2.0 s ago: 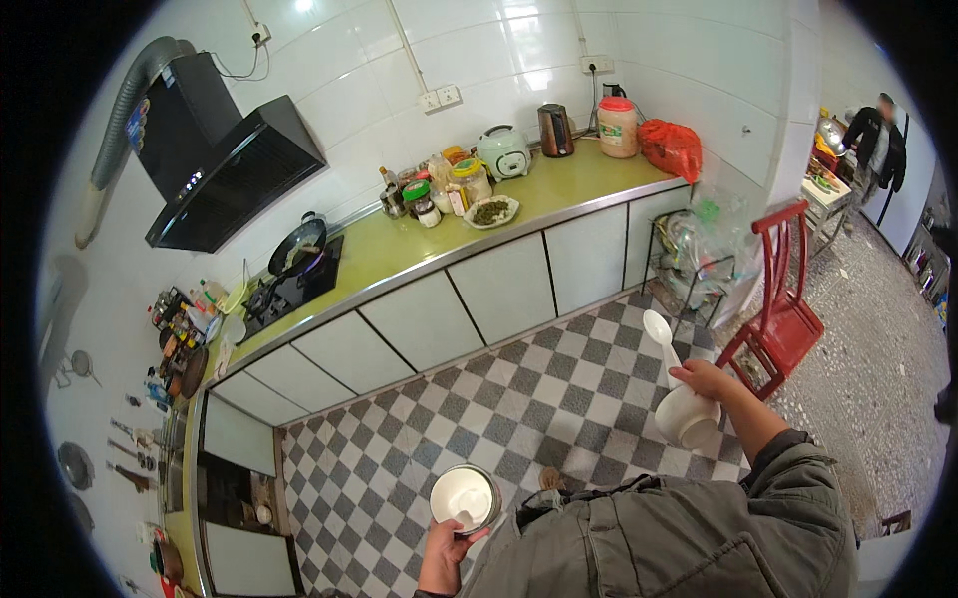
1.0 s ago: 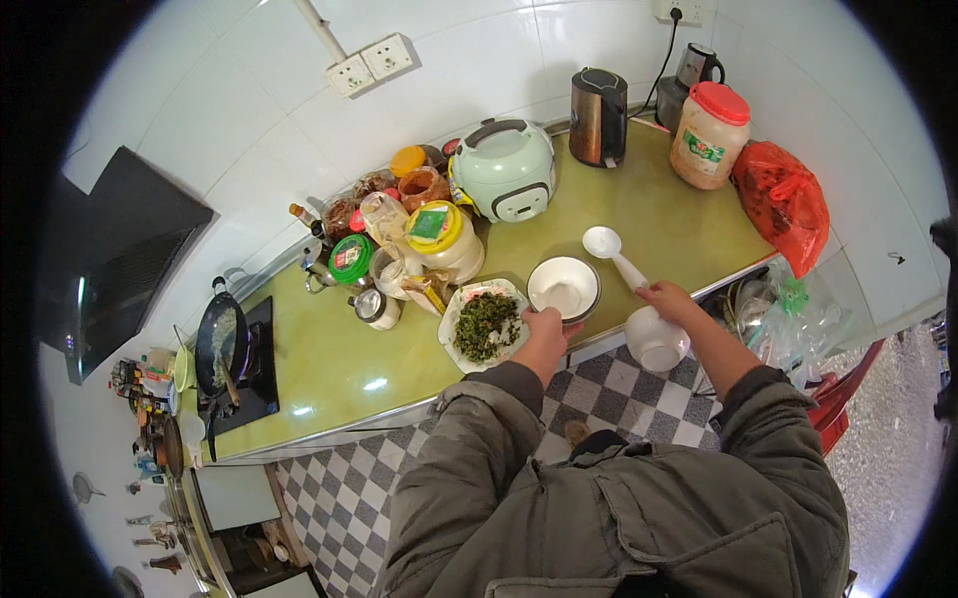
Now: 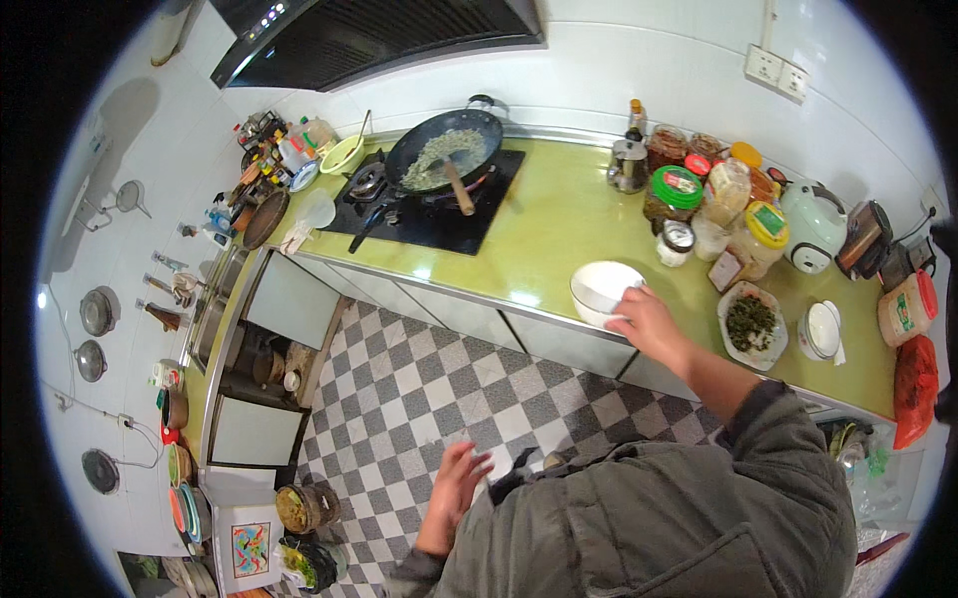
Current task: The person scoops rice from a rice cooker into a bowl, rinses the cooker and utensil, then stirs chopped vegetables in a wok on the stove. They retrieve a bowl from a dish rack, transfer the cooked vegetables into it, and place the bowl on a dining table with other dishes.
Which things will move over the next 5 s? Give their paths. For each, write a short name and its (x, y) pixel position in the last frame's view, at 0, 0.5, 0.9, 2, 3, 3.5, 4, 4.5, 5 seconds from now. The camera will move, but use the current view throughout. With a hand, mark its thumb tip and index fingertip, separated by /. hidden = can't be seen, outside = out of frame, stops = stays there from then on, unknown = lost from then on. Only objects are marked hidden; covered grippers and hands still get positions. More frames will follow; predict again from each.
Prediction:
white ceramic bowl: (606, 293) (542, 229) (535, 225) stops
wooden-handled metal spatula: (454, 181) (454, 181) (454, 181) (450, 127) (441, 133) (479, 106) (430, 115) (436, 133) (479, 104)
left hand: (464, 452)/(473, 447) (350, 437)/(380, 464) (320, 321)/(335, 317) (390, 245)/(403, 241) (392, 237)/(406, 230) (393, 241)/(406, 233) (394, 242)/(405, 232) (391, 243)/(397, 229) (391, 251)/(388, 225)
right hand: (614, 329)/(619, 321) (541, 265)/(547, 259) (507, 224)/(491, 203) (465, 103)/(461, 120) (434, 99)/(448, 117) (477, 89)/(482, 96) (439, 122)/(436, 121) (445, 141)/(444, 142) (485, 89)/(482, 91)

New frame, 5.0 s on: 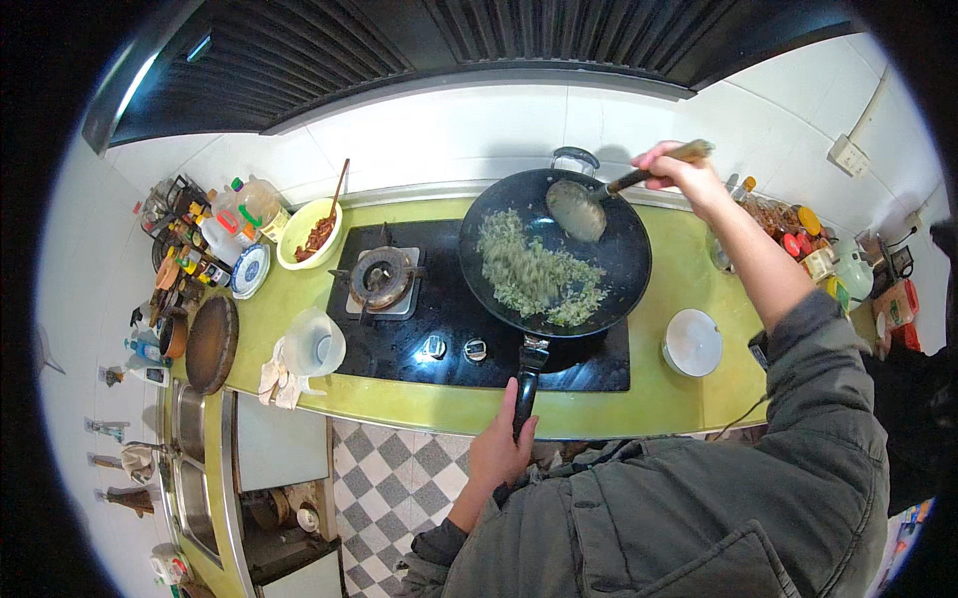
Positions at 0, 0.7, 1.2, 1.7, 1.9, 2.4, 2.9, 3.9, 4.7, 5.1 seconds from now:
wooden-handled metal spatula: (626, 182) (621, 225) (649, 214) (598, 238) (609, 235) (610, 246) (663, 244) (618, 263) (648, 239) (647, 204)
left hand: (534, 423)/(507, 380) (533, 422)/(507, 378) (533, 422)/(507, 378) (522, 440)/(501, 403) (524, 434)/(502, 397) (524, 431)/(499, 392) (526, 430)/(502, 393) (479, 340)/(486, 362) (484, 352)/(469, 343) (519, 397)/(531, 401)
right hand: (649, 165)/(640, 166) (644, 151)/(641, 174) (613, 136)/(633, 173) (626, 154)/(634, 185) (643, 192)/(648, 222) (655, 224)/(652, 249) (646, 190)/(664, 217) (635, 176)/(636, 210) (622, 179)/(646, 207) (644, 173)/(646, 186)

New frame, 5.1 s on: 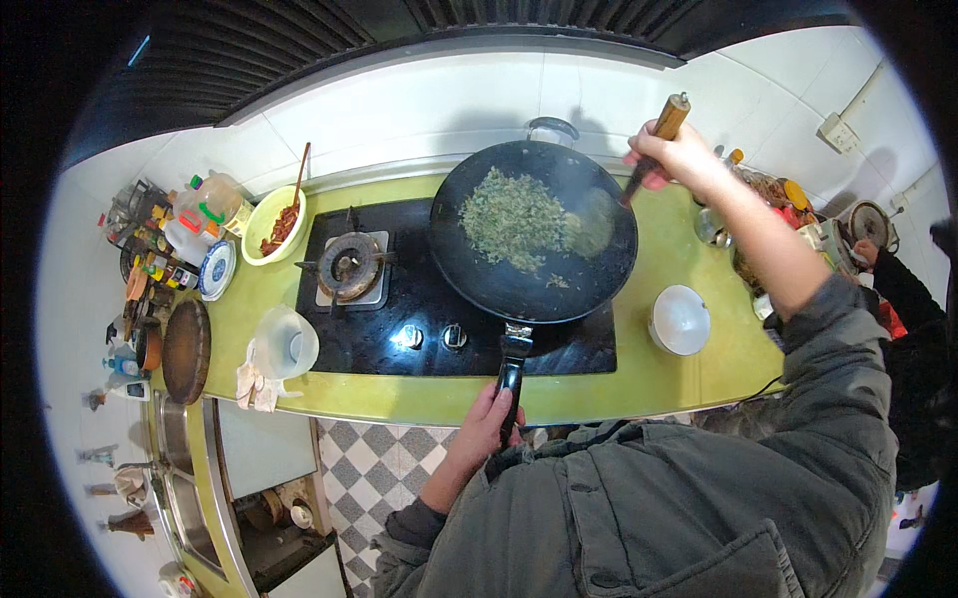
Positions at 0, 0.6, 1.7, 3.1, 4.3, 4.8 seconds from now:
white ceramic bowl: (680, 320) (680, 320) (680, 320) (680, 320) (668, 321) (627, 366)
wooden-handled metal spatula: (635, 179) (539, 246) (541, 190) (600, 207) (643, 218) (634, 202)
left hand: (503, 387)/(516, 390) (496, 386)/(504, 388) (498, 408)/(479, 371) (494, 420)/(476, 381) (655, 339)/(636, 325) (578, 392)/(541, 367)
right hand: (631, 146)/(632, 159) (596, 285)/(584, 283) (587, 198)/(577, 196) (620, 121)/(620, 154) (656, 241)/(647, 228) (652, 163)/(645, 178)

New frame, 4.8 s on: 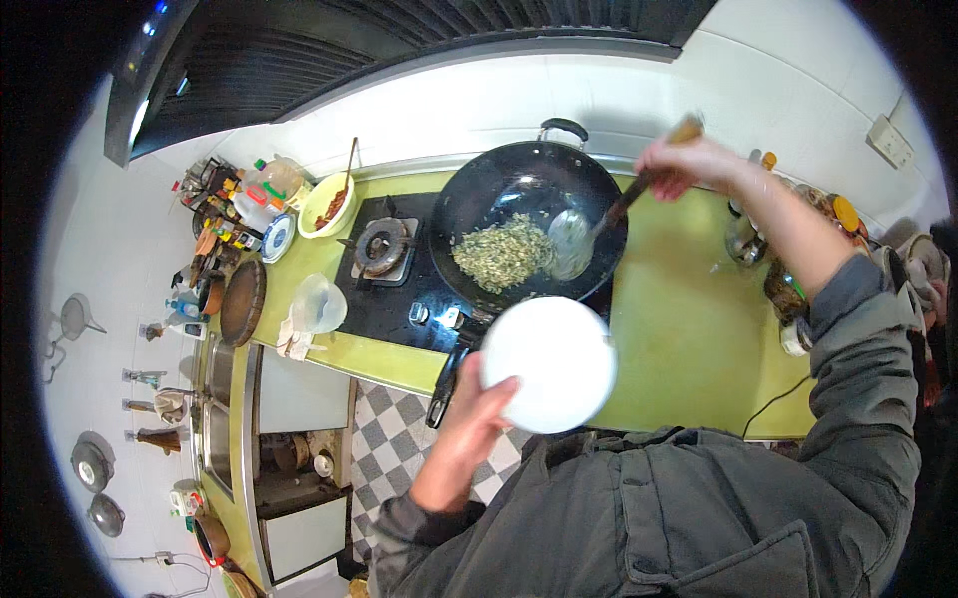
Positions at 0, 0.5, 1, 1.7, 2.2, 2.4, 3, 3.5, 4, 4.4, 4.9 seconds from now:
white ceramic bowl: (546, 363) (350, 315) (475, 229) (424, 228) (349, 301) (354, 317) (356, 317) (395, 271) (486, 215) (472, 210) (359, 278)
wooden-handled metal spatula: (623, 202) (581, 265) (593, 237) (640, 207) (497, 201) (504, 202) (599, 237) (583, 245) (558, 274) (595, 189) (573, 215)
left hand: (512, 381)/(500, 354) (342, 328)/(327, 326) (470, 210)/(449, 225) (417, 234)/(404, 232) (334, 322)/(356, 311) (339, 337)/(360, 326) (343, 336)/(362, 324) (387, 273)/(378, 273) (473, 201)/(461, 213) (440, 218)/(456, 215) (341, 299)/(365, 284)
right hand: (639, 160)/(639, 177) (632, 263)/(616, 259) (643, 296)/(636, 275) (666, 183)/(666, 193) (532, 197)/(525, 195) (549, 245)/(538, 235) (634, 185)/(630, 198) (649, 247)/(634, 243) (599, 363)/(589, 343) (667, 282)/(664, 277) (608, 167)/(608, 186)

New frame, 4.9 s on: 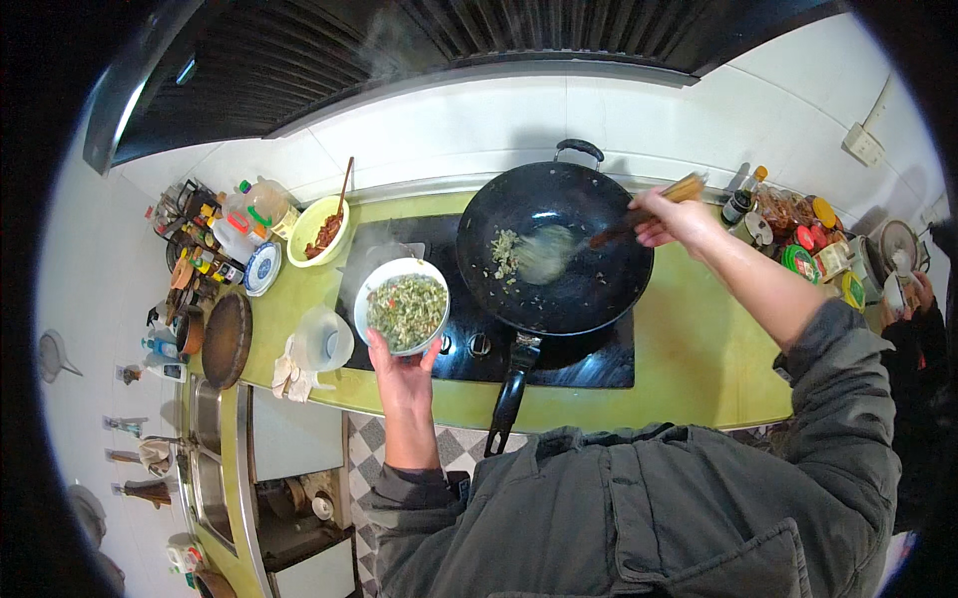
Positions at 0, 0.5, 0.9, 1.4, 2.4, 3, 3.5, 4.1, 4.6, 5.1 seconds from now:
white ceramic bowl: (403, 306) (408, 352) (419, 351) (420, 358) (442, 301) (432, 304) (432, 303) (424, 308) (575, 311) (683, 343)
wooden-handled metal spatula: (611, 235) (537, 222) (553, 254) (607, 249) (579, 237) (497, 315) (637, 246) (531, 308) (763, 294) (797, 371)
left hand: (368, 332)/(386, 313) (376, 376)/(390, 360) (386, 374)/(398, 360) (388, 381)/(401, 365) (422, 308)/(411, 306) (404, 316)/(404, 310) (404, 318)/(409, 312) (395, 320)/(400, 313) (542, 332)/(558, 314) (663, 348)/(664, 338)
right hand: (644, 189)/(641, 206) (583, 218)/(574, 216) (606, 295)/(595, 287) (649, 275)/(643, 267) (646, 216)/(632, 220) (559, 378)/(537, 364) (671, 274)/(665, 269) (601, 364)/(590, 357) (830, 341)/(804, 337) (814, 425)/(802, 428)

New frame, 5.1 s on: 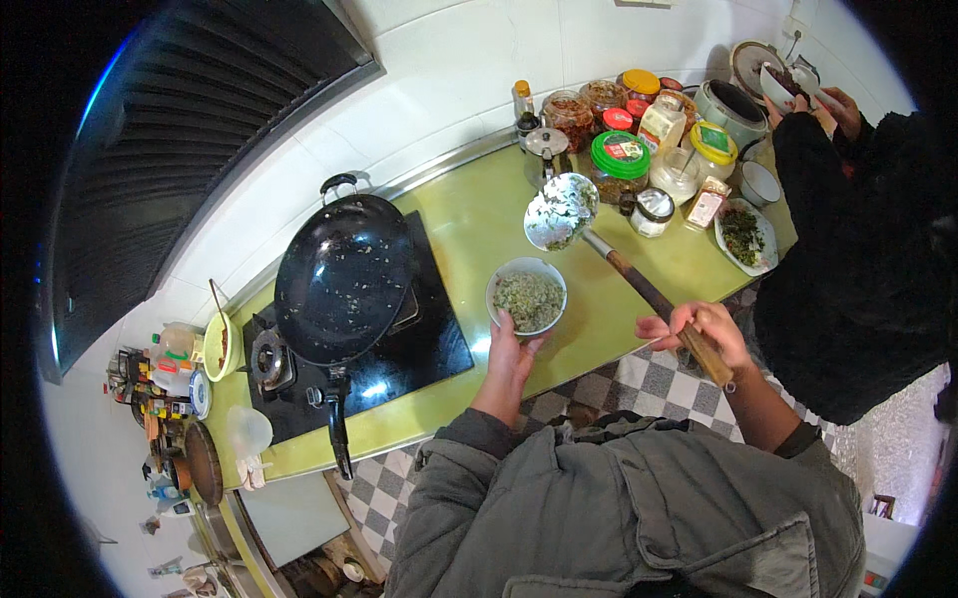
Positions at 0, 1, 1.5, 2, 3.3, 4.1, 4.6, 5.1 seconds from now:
wooden-handled metal spatula: (629, 271) (608, 325) (506, 258) (370, 299) (225, 406) (372, 314) (383, 309) (386, 307)
translucent plastic water scoop: (249, 431) (249, 431) (249, 431) (249, 431) (238, 421) (279, 321) (288, 302) (296, 287)
left hand: (501, 312)/(506, 301) (560, 342)/(625, 318) (451, 380)/(514, 346) (250, 478)/(245, 475) (232, 457)/(236, 450) (246, 332)/(252, 339) (259, 303)/(259, 312) (267, 285)/(266, 294)
right hand: (690, 321)/(674, 331) (657, 403)/(651, 359) (588, 328)/(566, 289) (459, 326)/(425, 299) unknown

